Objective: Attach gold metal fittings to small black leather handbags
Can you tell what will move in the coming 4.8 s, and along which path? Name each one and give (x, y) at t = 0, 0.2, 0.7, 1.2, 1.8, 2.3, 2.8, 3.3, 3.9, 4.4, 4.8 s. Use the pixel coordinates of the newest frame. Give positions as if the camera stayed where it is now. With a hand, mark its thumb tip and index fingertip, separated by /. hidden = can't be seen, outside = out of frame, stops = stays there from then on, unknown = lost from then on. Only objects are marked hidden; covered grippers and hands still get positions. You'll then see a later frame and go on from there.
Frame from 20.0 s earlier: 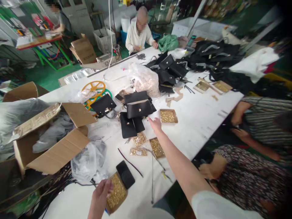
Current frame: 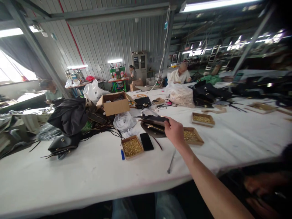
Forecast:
small black leather handbag: (154, 126) (162, 145) (146, 195) (144, 218) (149, 218) (149, 216) (149, 216) (151, 215) (149, 217) (149, 218) outside
right hand: (165, 121)/(164, 118) (178, 138)/(178, 138) (160, 171)/(159, 178) (155, 188)/(158, 186) outside outside outside outside outside outside outside

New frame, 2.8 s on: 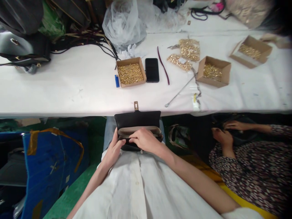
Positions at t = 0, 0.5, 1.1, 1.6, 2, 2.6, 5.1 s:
left hand: (123, 139)/(120, 126) (122, 139)/(120, 128) (126, 144)/(122, 131) (124, 150)/(122, 133) (123, 151)/(120, 134) (122, 149)/(117, 133) unknown
right hand: (130, 140)/(132, 144) (130, 136)/(127, 136) (127, 142)/(121, 141) (122, 143)/(119, 142) (121, 144)/(119, 144) (121, 144)/(120, 145) (214, 71)/(211, 73)

